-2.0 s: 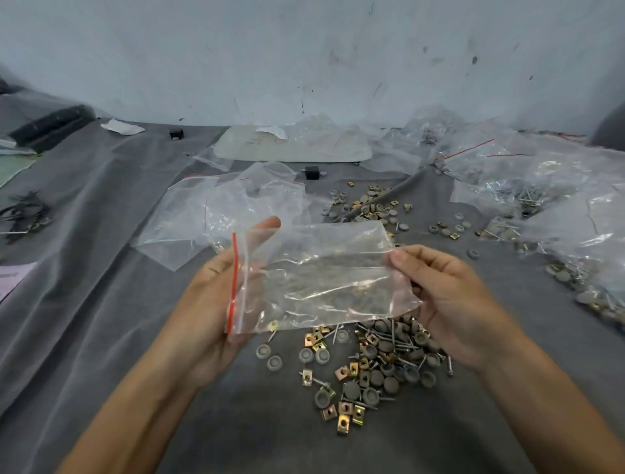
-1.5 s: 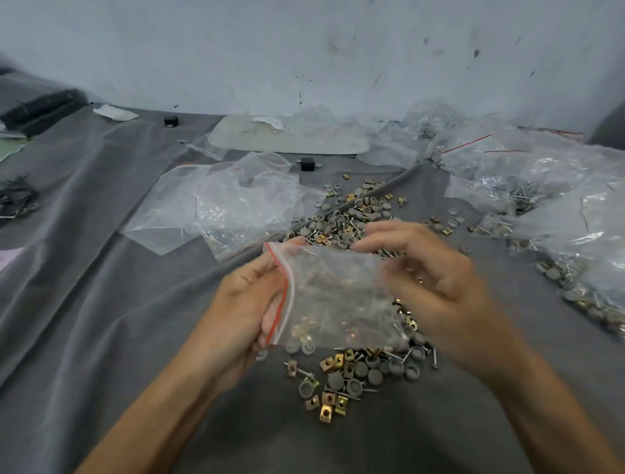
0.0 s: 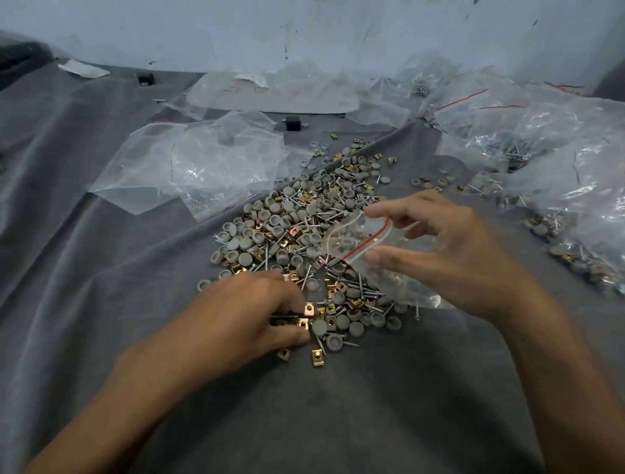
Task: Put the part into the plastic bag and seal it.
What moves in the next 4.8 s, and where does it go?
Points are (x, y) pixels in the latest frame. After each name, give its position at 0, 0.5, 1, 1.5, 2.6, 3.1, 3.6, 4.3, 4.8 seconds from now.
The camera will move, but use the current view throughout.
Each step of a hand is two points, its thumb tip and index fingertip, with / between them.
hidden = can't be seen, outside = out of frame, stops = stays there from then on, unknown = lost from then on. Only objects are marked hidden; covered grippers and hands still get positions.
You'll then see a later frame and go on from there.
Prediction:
clear zip bag with bright red stripe: (386, 262) (372, 263) (368, 257) (374, 261) (372, 262) (372, 257) (366, 254) (414, 209) (397, 225)
brass clip nut: (304, 324) (310, 288) (316, 251) hidden hidden hidden hidden hidden hidden
left hand: (320, 334)/(308, 306) (298, 294)/(297, 299) (313, 241)/(325, 246) (319, 250)/(320, 243) (317, 296)/(304, 295) (315, 254)/(309, 257) (325, 232)/(315, 212) (370, 310)/(359, 294) (353, 297)/(378, 280)
right hand: (373, 258)/(362, 211) (364, 267)/(352, 223) (346, 282)/(337, 234) (355, 281)/(348, 235) (363, 271)/(359, 226) (351, 288)/(344, 235) (359, 267)/(359, 212) (456, 203)/(461, 153) (438, 208)/(435, 164)

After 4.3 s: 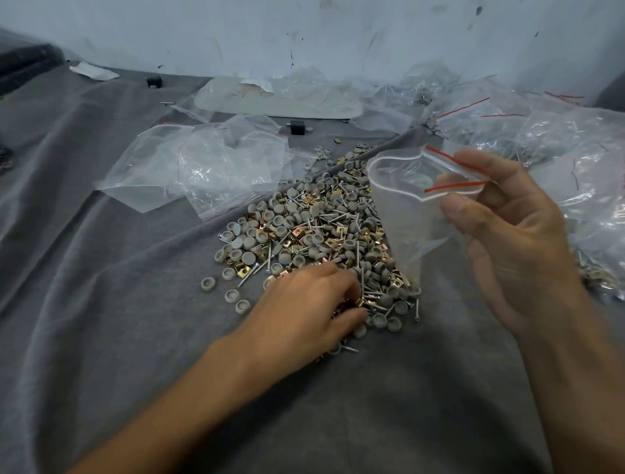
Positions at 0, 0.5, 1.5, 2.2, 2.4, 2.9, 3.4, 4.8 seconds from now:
clear zip bag with bright red stripe: (415, 210) (398, 225) (357, 253) (360, 257) (362, 251) (383, 233) (378, 238) (350, 259)
left hand: (371, 310)/(359, 294) (354, 296)/(379, 281) (303, 228)/(288, 209) (328, 247)/(317, 203) (304, 219)/(299, 176) (349, 306)/(334, 284) (332, 295)/(323, 292) (316, 225)/(320, 219)
right hand: (456, 204)/(461, 157) (438, 208)/(436, 167) (360, 264)/(362, 208) (356, 269)/(356, 212) (363, 254)/(370, 202) (399, 225)/(407, 181) (387, 230)/(400, 183) (343, 261)/(346, 212)

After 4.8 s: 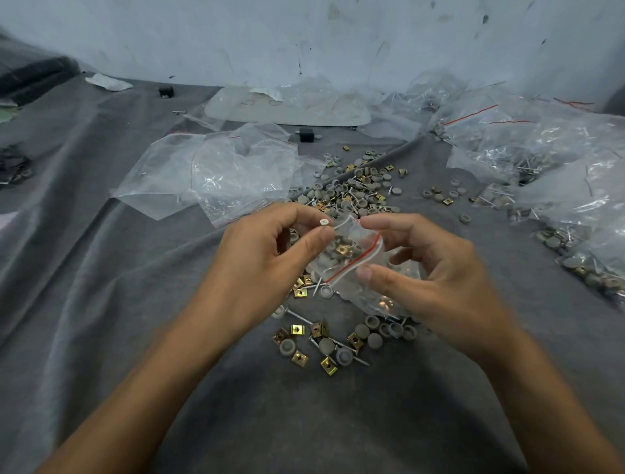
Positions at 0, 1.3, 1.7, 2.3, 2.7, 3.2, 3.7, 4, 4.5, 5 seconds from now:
clear zip bag with bright red stripe: (366, 267) (386, 253) (376, 259) (373, 260) (375, 260) (368, 269) (400, 239) (426, 226) (425, 229) (418, 233)
left hand: (332, 232)/(335, 227) (315, 284)/(304, 285) (307, 236)/(299, 250) (313, 243)/(309, 248) (306, 313)/(305, 312) (315, 240)/(314, 245) (309, 227)/(314, 227) (330, 273)/(335, 269) (381, 278)/(380, 250) (384, 274)/(387, 254)
right hand: (359, 269)/(361, 220) (390, 249)/(397, 199) (372, 261)/(380, 209) (369, 261)/(378, 211) (374, 261)/(382, 211) (370, 272)/(369, 220) (425, 217)/(426, 185) (462, 194)/(470, 164) (462, 196)/(468, 165) (453, 199)/(456, 169)

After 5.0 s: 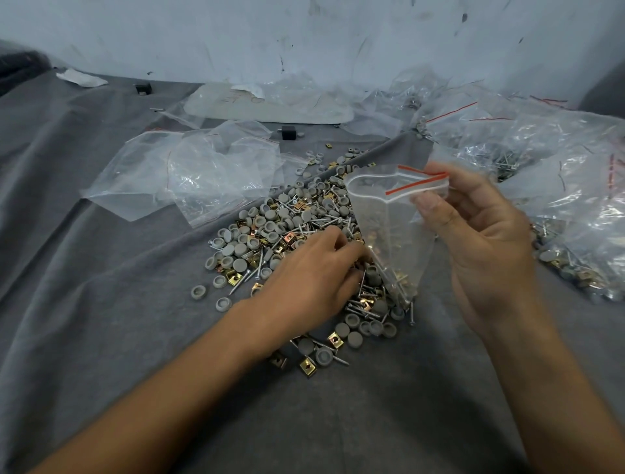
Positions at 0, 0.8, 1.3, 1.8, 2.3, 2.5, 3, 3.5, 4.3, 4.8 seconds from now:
clear zip bag with bright red stripe: (394, 230) (389, 234) (345, 262) (334, 270) (333, 269) (333, 270) (333, 270) (333, 271) (359, 249) (356, 253)
bunch of gray plastic caps: hidden hidden (255, 220) (294, 219) (288, 212) (292, 217) (293, 219) hidden hidden hidden
left hand: (363, 272)/(368, 252) (318, 278)/(322, 265) (259, 212)/(270, 201) (302, 228)/(307, 203) (299, 224)/(298, 197) (304, 228)/(304, 199) (303, 233)/(301, 205) (309, 238)/(312, 214) (295, 257)/(292, 260) (291, 306)/(294, 287)
right hand: (426, 195)/(431, 164) (422, 199)/(422, 168) (353, 249)/(350, 208) (332, 270)/(326, 230) (335, 268)/(330, 226) (336, 268)/(330, 226) (336, 267)/(331, 223) (336, 267)/(330, 224) (373, 231)/(372, 193) (367, 236)/(364, 200)

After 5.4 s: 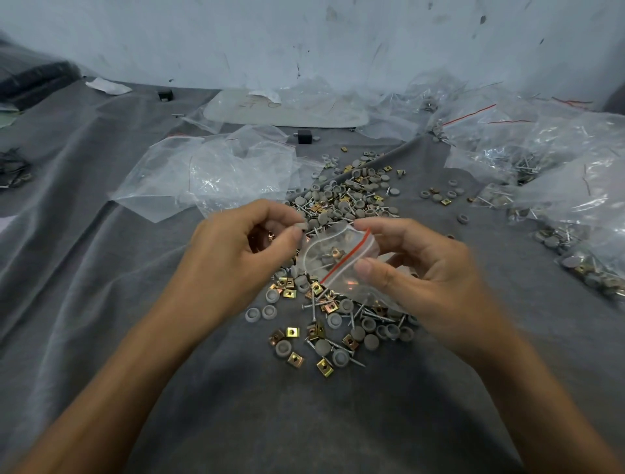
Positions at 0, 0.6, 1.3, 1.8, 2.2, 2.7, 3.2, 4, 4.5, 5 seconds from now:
clear zip bag with bright red stripe: (353, 269) (353, 271) (383, 259) (373, 251) (352, 230) (369, 238) (366, 242) (353, 216) (355, 203) (402, 212)
left hand: (304, 233)/(306, 226) (318, 244)/(328, 215) (325, 239)/(341, 219) (333, 213)/(341, 206) (323, 151)/(329, 157) (363, 151)/(368, 157) (368, 157)/(364, 161) (310, 129)/(312, 132) (301, 139)/(304, 148) (266, 159)/(280, 151)
right hand: (360, 266)/(356, 225) (357, 271)/(353, 228) (430, 222)/(405, 182) (411, 210)/(389, 192) (432, 145)/(378, 123) (369, 171)/(376, 171) (386, 183)/(399, 185) (452, 161)/(455, 175) (456, 168)/(461, 173) (518, 170)/(519, 176)

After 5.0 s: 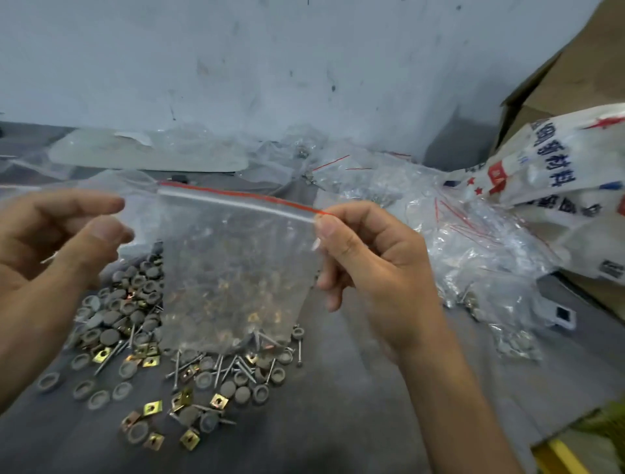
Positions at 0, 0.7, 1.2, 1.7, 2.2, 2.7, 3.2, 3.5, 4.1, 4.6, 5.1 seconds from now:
clear zip bag with bright red stripe: (237, 269) (389, 239) stops
clear zip bag with faint red stripe: hidden hidden (97, 237) (127, 250) (188, 289) (197, 298) (224, 326) (223, 331) (251, 324) (251, 349) (250, 367)
left hand: (101, 221)/(115, 213) (73, 262)/(76, 255) (68, 276)/(71, 252) (120, 245)/(132, 248) (163, 291)/(170, 301) (151, 298)/(129, 276) (164, 331)/(159, 308) (171, 318)/(181, 332) (196, 338)/(221, 278) (215, 339)/(233, 345) (225, 348)/(215, 279)
right hand: (321, 227)/(320, 233) (410, 240)/(414, 224) (243, 289)/(228, 278) (209, 307)/(197, 298) (213, 293)/(210, 308) (239, 283)/(230, 272) (254, 285)/(247, 271) (257, 289)/(254, 273) (262, 278)/(276, 245) (210, 365)/(229, 348) (245, 329)/(255, 334)

